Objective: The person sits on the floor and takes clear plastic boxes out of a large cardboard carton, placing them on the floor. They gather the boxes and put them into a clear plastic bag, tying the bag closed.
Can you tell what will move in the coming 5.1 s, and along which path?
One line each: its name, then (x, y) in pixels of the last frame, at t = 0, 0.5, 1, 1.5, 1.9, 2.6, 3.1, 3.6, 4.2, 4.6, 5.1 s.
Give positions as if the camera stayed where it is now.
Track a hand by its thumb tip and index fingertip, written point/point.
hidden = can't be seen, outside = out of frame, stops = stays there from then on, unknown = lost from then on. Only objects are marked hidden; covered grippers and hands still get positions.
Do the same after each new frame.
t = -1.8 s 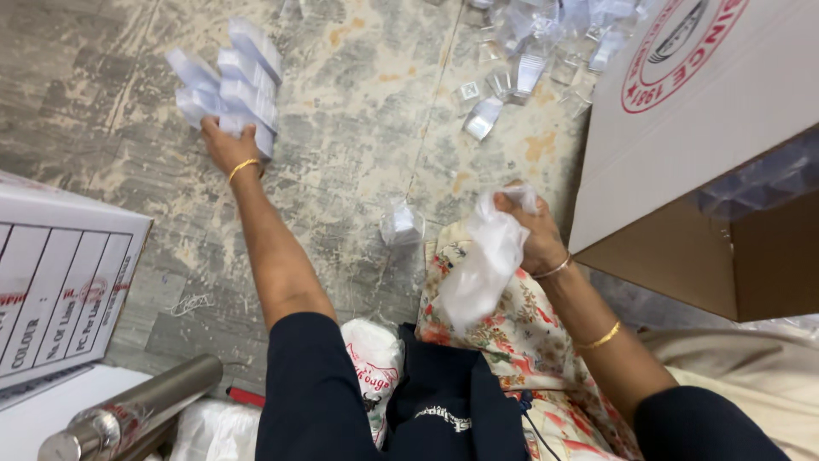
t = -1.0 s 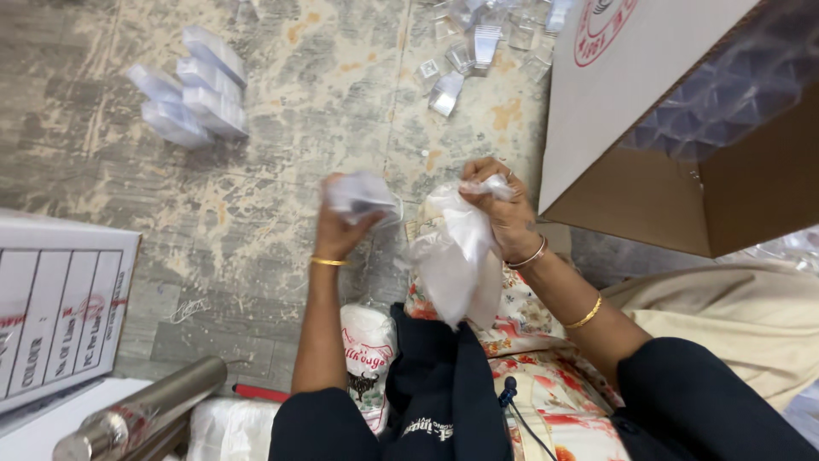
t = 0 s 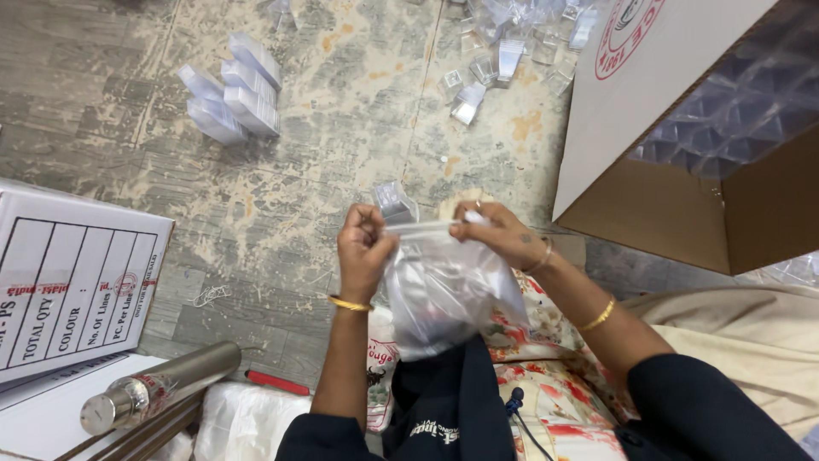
bunch of clear plastic bags: (448, 282) (434, 244) (505, 267) (500, 283) (465, 278) (440, 304) (453, 261) (437, 262) (437, 284) (498, 297) (499, 297)
stack of clear plastic boxes: (251, 111) (251, 111) (251, 111) (272, 118) (401, 225) (388, 236) stops
stack of clear plastic boxes: (248, 81) (248, 81) (248, 81) (248, 81) (248, 81) (248, 81) (248, 81) (248, 81) (248, 81) (248, 78) (316, 132)
left hand: (392, 227)/(378, 215) (381, 206)/(378, 196) (351, 144)/(323, 148) (286, 107)/(251, 95) (409, 234)/(395, 204) (404, 253)/(399, 246) (378, 219)/(379, 206) (375, 221)/(378, 214) (286, 168)/(262, 164) (263, 74)/(211, 46) (321, 136)/(307, 110)
right hand: (450, 222)/(458, 232) (413, 189)/(418, 173) (507, 213)/(510, 209) (501, 247)/(504, 240) (456, 236)/(457, 232) (452, 234)/(445, 241) (410, 215)/(414, 205) (405, 224)/(415, 222) (431, 252)/(420, 220) (515, 263)/(516, 256) (509, 258)/(509, 253)

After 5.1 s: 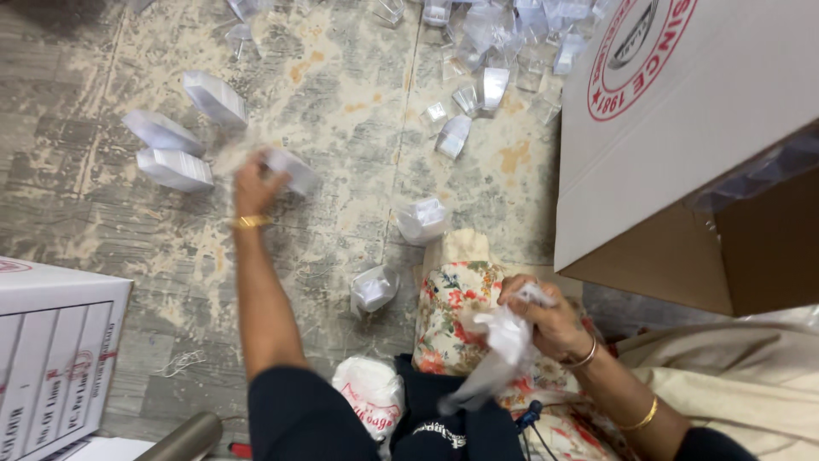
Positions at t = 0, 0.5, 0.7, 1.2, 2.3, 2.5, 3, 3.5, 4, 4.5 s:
bunch of clear plastic bags: (502, 348) (503, 373) (509, 362) (529, 365) (504, 367) (503, 358) (505, 371) (491, 365) (485, 367) (483, 368)
stack of clear plastic boxes: (289, 170) (326, 233) (335, 273) (353, 266) (379, 310) stops
left hand: (295, 173)/(277, 145) (349, 246)/(315, 220) (360, 289)/(341, 258) (366, 287)/(338, 254) (477, 329)/(461, 317) (460, 320)/(459, 317) (489, 337)/(475, 320) (463, 319)/(462, 321) (457, 344)/(451, 334) (466, 327)/(461, 307)
right hand: (509, 305)/(508, 299) (505, 306)/(507, 300) (508, 300)/(507, 285) (527, 313)/(529, 286) (478, 326)/(482, 312) (484, 306)/(484, 300) (490, 307)/(505, 290) (486, 310)/(488, 306) (488, 302)/(482, 313) (479, 306)/(483, 296)

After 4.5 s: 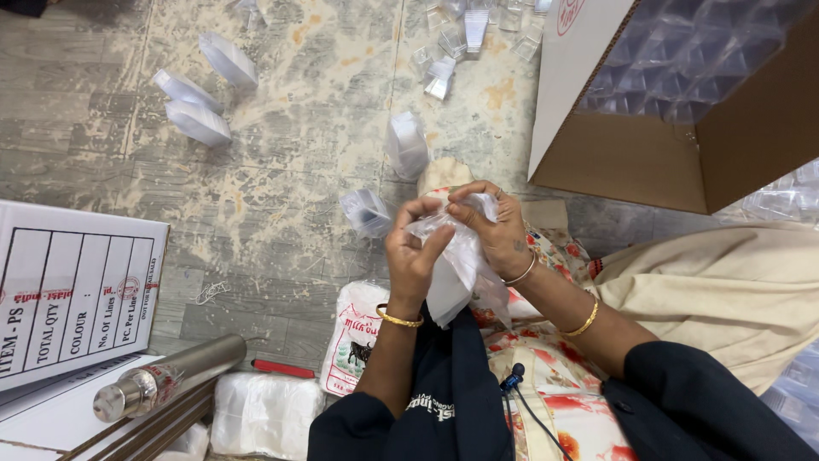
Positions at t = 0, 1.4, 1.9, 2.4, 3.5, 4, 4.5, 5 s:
bunch of clear plastic bags: (458, 262) (456, 268) (450, 264) (452, 263) (415, 246) (431, 265) (533, 310) (504, 301)
stack of clear plastic boxes: (372, 222) (372, 222) (372, 222) (372, 222) (372, 222) (372, 225) (389, 205) (706, 73)
stack of clear plastic boxes: (362, 209) (362, 209) (362, 209) (362, 209) (362, 209) (362, 208) (366, 214) outside
left hand: (440, 225)/(436, 210) (437, 225)/(429, 220) (426, 226)/(431, 235) (433, 219)/(429, 223) (347, 206)/(350, 199) (394, 226)/(376, 211) (404, 227)/(390, 208) (719, 45)/(694, 28)
right hand: (452, 208)/(456, 199) (450, 211)/(449, 204) (470, 192)/(463, 201) (453, 209)/(452, 213) (386, 204)/(391, 197) (405, 228)/(405, 214) (507, 268)/(507, 262) (481, 262)/(486, 256)

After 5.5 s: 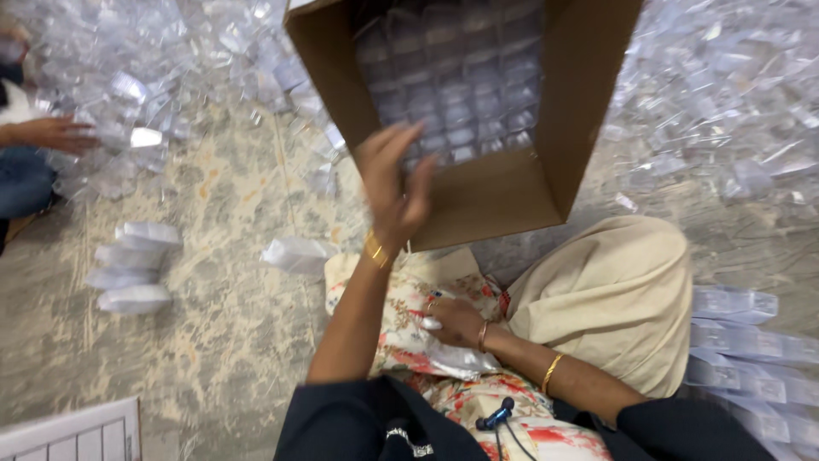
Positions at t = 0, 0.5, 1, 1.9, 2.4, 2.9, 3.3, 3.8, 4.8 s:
bunch of clear plastic bags: (458, 356) (474, 343) (477, 339) (449, 357) (442, 362) outside (775, 387) (747, 322) (797, 459)
stack of clear plastic boxes: (290, 254) (297, 245) (344, 235) outside hidden hidden hidden hidden hidden
stack of clear plastic boxes: hidden hidden hidden hidden hidden (722, 308) (691, 302) (654, 226) (663, 224)
stack of clear plastic boxes: hidden hidden hidden hidden hidden (761, 311) (722, 310) (715, 253) (748, 227)
left hand: (420, 156)/(406, 134) (321, 230)/(274, 226) (349, 239)/(319, 229) outside (486, 119)/(485, 103) (667, 305)/(680, 290) (675, 310)/(680, 302) (676, 242)/(689, 226) (658, 381)/(694, 366)
right hand: (425, 329)/(425, 317) (436, 317)/(443, 309) (438, 315)/(445, 308) (423, 331)/(425, 320) (425, 338)/(423, 322) outside (728, 329)/(756, 290) (703, 267)/(739, 234) (717, 362)/(741, 322)

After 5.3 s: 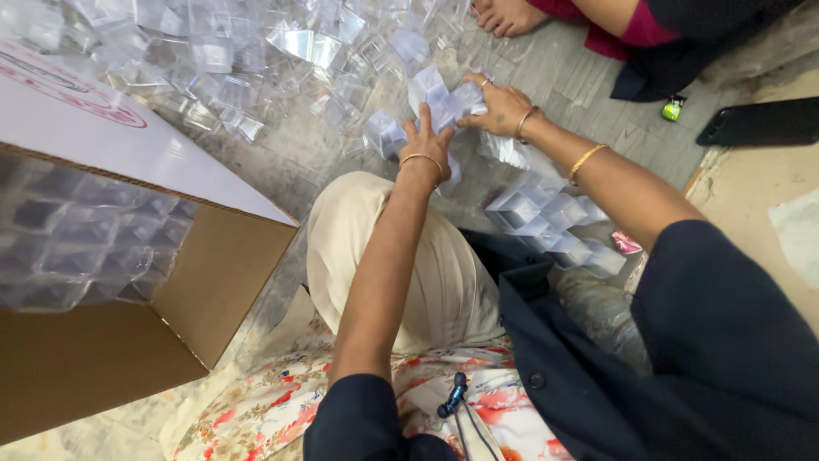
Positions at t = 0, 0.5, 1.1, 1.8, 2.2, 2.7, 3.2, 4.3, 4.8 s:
bunch of clear plastic bags: (514, 151) (559, 134) (495, 124) (457, 192) (463, 209) (464, 246) (478, 239) (496, 170) (504, 199)
stack of clear plastic boxes: (435, 138) (418, 140) (415, 139) (410, 137) (410, 137) (410, 137) (410, 137) (421, 140) (440, 177)
left hand: (440, 171)/(454, 134) (465, 191)/(453, 135) (406, 145)/(395, 118) (433, 170)/(425, 167) (456, 163)/(444, 154) (448, 186)/(443, 187) (433, 174)/(430, 171) (431, 162)/(403, 116) (437, 198)/(427, 156)
right hand: (456, 127)/(465, 74) (519, 102)/(538, 59) (504, 73)/(515, 68) (458, 158)/(464, 139) (476, 154)/(487, 145) (486, 166)/(476, 179) (479, 179)/(474, 170) (530, 133)/(547, 117) (543, 118)/(559, 108)

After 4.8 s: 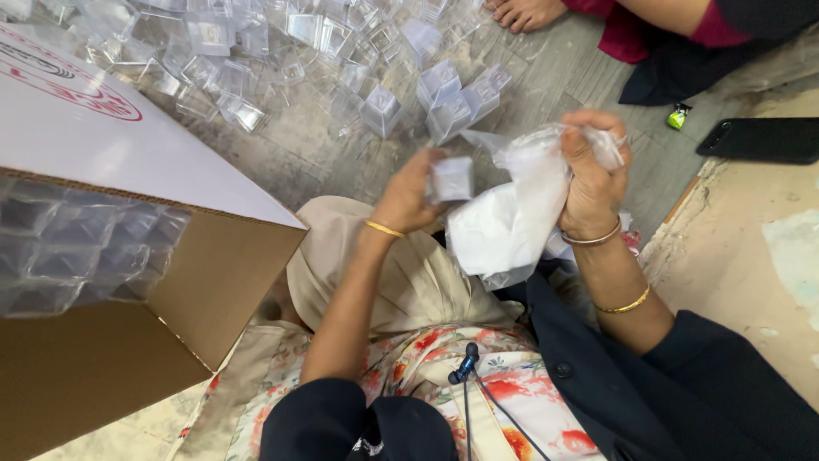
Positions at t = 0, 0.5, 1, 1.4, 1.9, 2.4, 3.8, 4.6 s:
bunch of clear plastic bags: (518, 211) (500, 235) (505, 293) (494, 222) (469, 239) (476, 217) (449, 222) (463, 217)
stack of clear plastic boxes: (380, 110) (380, 110) (380, 110) (380, 110) (380, 110) (380, 110) (370, 106) (410, 159)
stack of clear plastic boxes: (449, 179) (450, 187) (452, 198) (452, 198) (461, 185) (505, 179) hidden hidden
stack of clear plastic boxes: (435, 186) (435, 186) (435, 186) (444, 184) (454, 183) (465, 165) hidden hidden
left hand: (442, 198)/(436, 156) (490, 201)/(473, 162) (461, 251)/(455, 230) (431, 178)/(424, 164) (458, 204)/(457, 158) (461, 194)/(448, 144) (384, 131)/(376, 108) (459, 162)/(452, 154)
right hand: (564, 134)/(580, 124) (537, 156)/(532, 168) (489, 223)/(500, 238) (490, 173)/(490, 174) (463, 170)/(452, 159) (469, 173)/(457, 158) (467, 182)/(473, 172) (479, 163)/(490, 156)

